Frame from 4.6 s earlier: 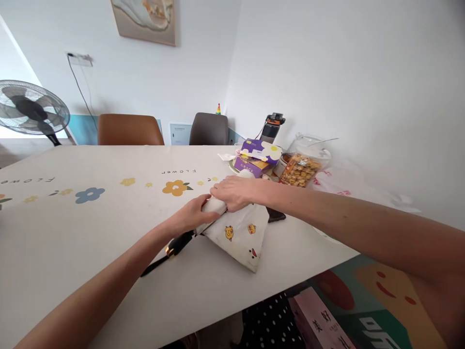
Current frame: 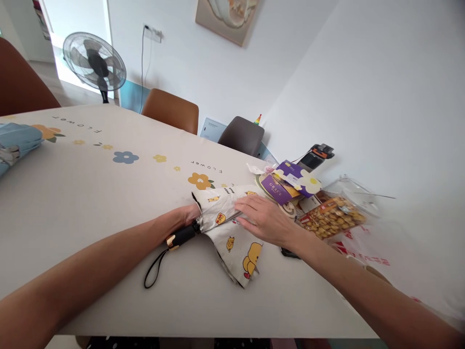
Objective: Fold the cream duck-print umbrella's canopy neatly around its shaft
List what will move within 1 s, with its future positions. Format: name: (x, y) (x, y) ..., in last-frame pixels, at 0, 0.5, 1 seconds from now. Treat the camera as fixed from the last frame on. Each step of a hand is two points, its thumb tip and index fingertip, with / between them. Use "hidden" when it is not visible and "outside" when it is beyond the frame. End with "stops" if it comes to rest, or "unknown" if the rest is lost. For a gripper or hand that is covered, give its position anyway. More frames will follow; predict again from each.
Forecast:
cream duck-print folding umbrella: (220, 219) (223, 225) (229, 234)
right hand: (240, 217)/(234, 212) (242, 225)/(231, 211) (248, 239)/(245, 228)

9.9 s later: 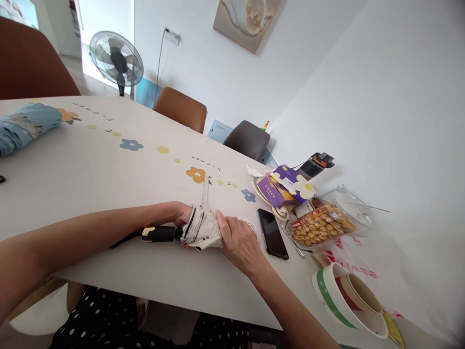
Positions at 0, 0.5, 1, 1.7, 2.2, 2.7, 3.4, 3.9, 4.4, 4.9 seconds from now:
cream duck-print folding umbrella: (205, 231) (208, 219) (210, 218) (209, 220) (206, 223) (205, 226) (202, 228) (202, 230) (202, 229) (200, 235)
left hand: (218, 239)/(214, 239) (196, 209)/(196, 210) (193, 226)/(201, 226) (192, 213)/(203, 212) (189, 217)/(198, 216) (195, 232)/(208, 223) (194, 223)/(198, 224) (193, 227)/(202, 226) (188, 234)/(206, 213) (198, 255)/(208, 222)
right hand: (225, 229)/(216, 211) (223, 220)/(215, 205) (226, 221)/(216, 206) (224, 223)/(217, 206) (223, 225)/(212, 214) (219, 225)/(212, 215) (220, 236)/(212, 222) (213, 254)/(214, 241) (218, 243)/(216, 237) (216, 237)/(211, 231)

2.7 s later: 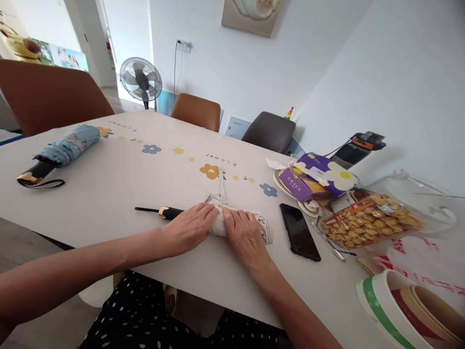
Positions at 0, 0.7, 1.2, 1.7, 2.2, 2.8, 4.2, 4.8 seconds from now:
cream duck-print folding umbrella: (216, 220) (214, 222) (213, 224) (213, 223) (210, 229) (205, 233) (201, 222) (199, 221)
left hand: (206, 226)/(219, 217) (206, 217)/(209, 219) (203, 221)/(212, 220) (199, 227)/(214, 206) (208, 247)/(216, 215) (201, 235)/(200, 226) (184, 226)/(185, 219) (185, 221)/(185, 217)
right hand: (230, 220)/(224, 210) (232, 231)/(224, 216) (224, 248)/(226, 235) (231, 238)/(229, 232) (227, 231)/(223, 226) (226, 233)/(218, 216) (311, 199)/(300, 172) (251, 209)/(242, 192)

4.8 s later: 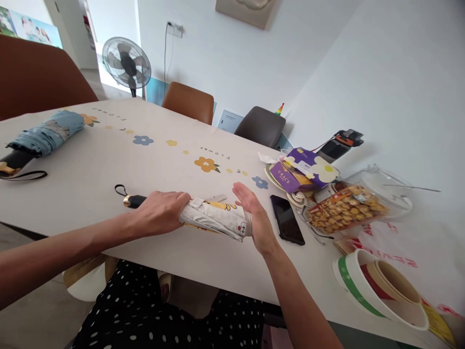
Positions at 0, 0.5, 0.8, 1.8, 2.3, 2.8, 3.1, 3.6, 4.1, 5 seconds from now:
cream duck-print folding umbrella: (197, 212) (195, 218) (193, 214) (187, 208) (185, 210) (187, 215) (190, 214) (191, 218) (188, 219) (196, 221)
left hand: (183, 213)/(182, 209) (182, 203)/(190, 203) (181, 203)/(190, 201) (180, 196)/(179, 185) (179, 191)/(182, 189) (174, 222)/(182, 211) (179, 219)/(183, 210) (181, 207)/(186, 210) (178, 217)/(182, 212) (187, 214)/(195, 212)
right hand: (248, 200)/(238, 184) (228, 241)/(231, 217) (219, 249)/(227, 221) (192, 222)/(203, 208) (193, 224)/(202, 209) (194, 224)/(201, 207) (195, 225)/(204, 207) (196, 237)/(201, 224) (197, 233)/(202, 223) (208, 232)/(206, 227)

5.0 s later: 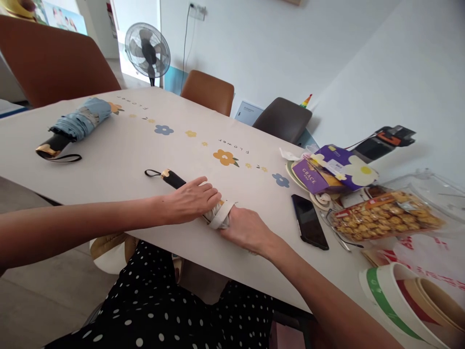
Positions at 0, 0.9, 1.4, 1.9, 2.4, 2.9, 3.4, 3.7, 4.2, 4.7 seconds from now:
cream duck-print folding umbrella: (216, 213) (225, 216) (224, 206) (224, 214) (225, 212) (215, 215) (220, 188) (225, 186) (242, 174) (239, 183)
left hand: (208, 206)/(216, 204) (219, 201)/(237, 193) (217, 202)/(234, 193) (217, 196)/(216, 200) (215, 196)/(226, 196) (205, 201)/(208, 202) (211, 178)/(217, 173) (215, 181)/(220, 176) (243, 194)/(246, 189) (252, 198)/(251, 193)
right hand: (227, 225)/(226, 220) (229, 233)/(228, 228) (237, 218)/(238, 213) (227, 237)/(230, 227) (229, 236)/(231, 227) (237, 218)/(236, 224) (277, 180)/(254, 181) (264, 191)/(258, 187) (265, 192)/(254, 180) (258, 186)/(253, 191)

